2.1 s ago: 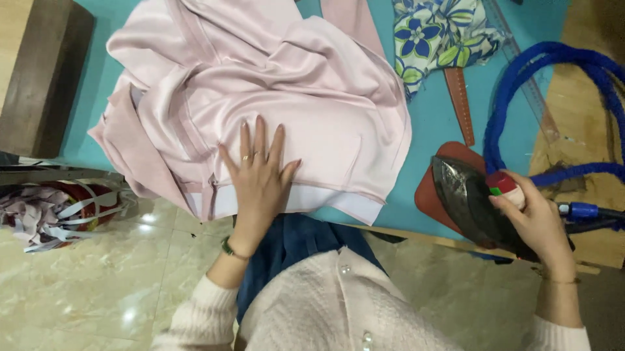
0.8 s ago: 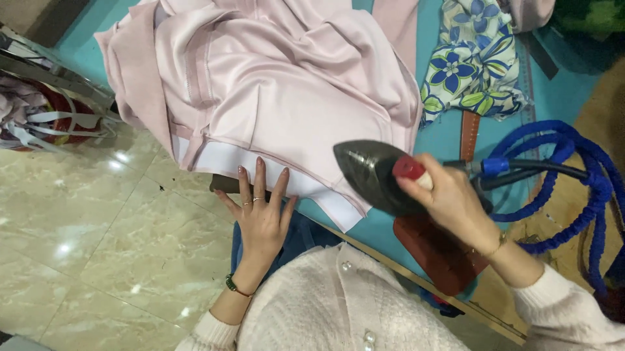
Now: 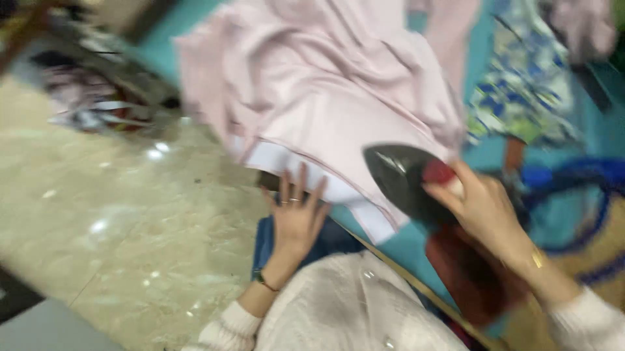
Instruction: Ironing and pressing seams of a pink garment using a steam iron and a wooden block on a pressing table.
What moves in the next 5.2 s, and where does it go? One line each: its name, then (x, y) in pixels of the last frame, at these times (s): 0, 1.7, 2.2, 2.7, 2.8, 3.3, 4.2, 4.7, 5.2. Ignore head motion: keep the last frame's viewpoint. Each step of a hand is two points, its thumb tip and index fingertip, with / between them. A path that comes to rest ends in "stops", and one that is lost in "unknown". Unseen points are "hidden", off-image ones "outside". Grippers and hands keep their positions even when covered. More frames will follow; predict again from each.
pink satin garment: (317, 98) (336, 89) (336, 89) (336, 89) (336, 89) (336, 89) (326, 66) outside (311, 29)
steam iron with red handle: (430, 185) (464, 209) (525, 276) (530, 281) (537, 289) (499, 264) stops
dark wooden block: (132, 15) outside (461, 157) (450, 166) (456, 170) outside outside stops
left hand: (328, 205)/(325, 179) outside (410, 191)/(430, 152) (409, 180)/(433, 146) (414, 179)/(430, 142) (226, 27)/outside (231, 149)/(245, 130) outside outside
right hand: (431, 188)/(447, 173) (448, 231)/(463, 216) (517, 267)/(525, 266) (521, 272)/(544, 251) (523, 277)/(549, 255) (408, 235)/(424, 216) (444, 202)/(478, 194) (614, 71)/outside (478, 63)/(473, 54)

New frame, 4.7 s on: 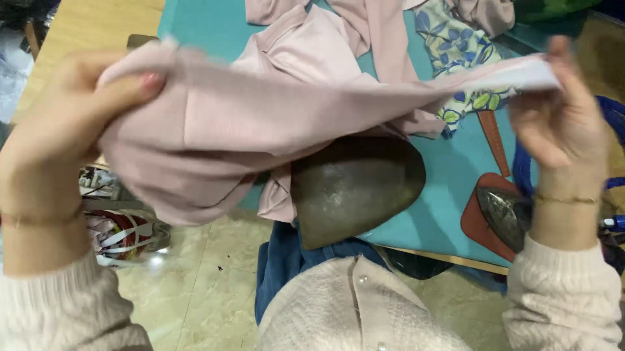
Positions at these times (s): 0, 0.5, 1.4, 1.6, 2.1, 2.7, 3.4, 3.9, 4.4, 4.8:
pink satin garment: (283, 107) (298, 109) (299, 88) (312, 106) (303, 125) (302, 121) (300, 124) (306, 122) stops
steam iron with red handle: (513, 219) (513, 219) (513, 219) (513, 219) (524, 217) (454, 182) (380, 167) (361, 165) (388, 169) (394, 172)
dark wooden block: (140, 42) (140, 42) (140, 42) (140, 42) (140, 42) (140, 42) (140, 42) (157, 74) (149, 83) (130, 77)
left hand: (159, 79)/(164, 91) (222, 54)/(195, 65) unknown
right hand: (548, 62)/(555, 41) (438, 79)/(428, 73) (512, 39)/(497, 41) (469, 134)/(475, 129) (518, 220)/(540, 189) (459, 199)/(467, 174) (379, 186)/(393, 176) (350, 185)/(372, 171) (381, 187)/(403, 173) (382, 193)/(404, 174)

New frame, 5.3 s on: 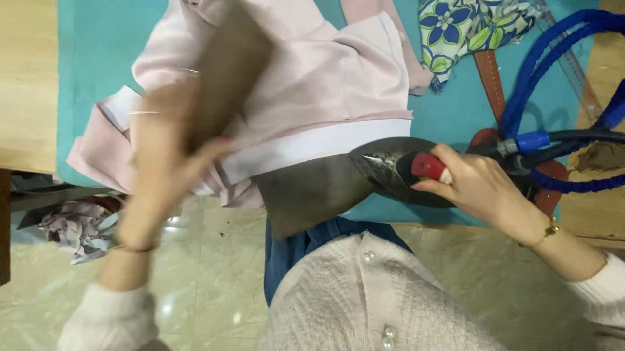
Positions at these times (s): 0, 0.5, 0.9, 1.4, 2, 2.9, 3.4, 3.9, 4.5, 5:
pink satin garment: (273, 93) (273, 93) (273, 93) (273, 93) (273, 93) (251, 90) (247, 91) (280, 68) (287, 80) (280, 72)
steam iron with red handle: (425, 173) (528, 198) (541, 192) (513, 213) stops
dark wooden block: (217, 88) (357, 149) (357, 149) (144, 142) (41, 97) (47, 95) stops
left hand: (226, 137)/(189, 83) (372, 180)/(403, 139) (369, 181)/(400, 142) (170, 162)/(160, 119) (79, 100)/(37, 73) (142, 156)/(123, 177) (126, 153)/(98, 171) (234, 135)/(231, 121) (242, 166)/(226, 128) (176, 109)/(171, 102)
right hand: (420, 189)/(442, 170) (542, 187)/(546, 184) (555, 176)/(560, 158) (416, 158)/(426, 119) (395, 155)/(387, 126) (410, 73)/(410, 81) (414, 46)/(416, 57) outside (372, 44)/(343, 26) outside

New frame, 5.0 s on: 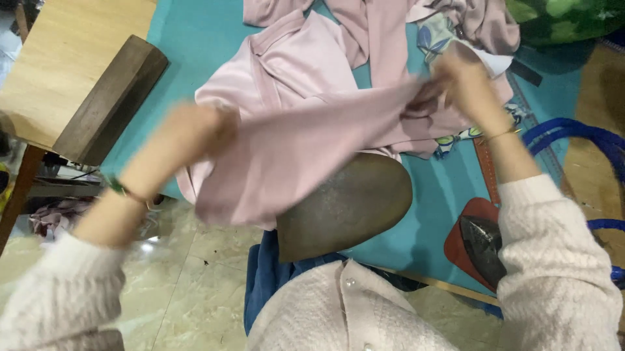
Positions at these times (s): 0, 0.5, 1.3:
pink satin garment: (312, 122) (334, 110) (323, 133)
left hand: (229, 134)/(226, 127) (271, 201)/(260, 204) (315, 227)/(310, 204)
right hand: (451, 81)/(444, 72) (490, 172)/(497, 167) (429, 203)/(433, 183)

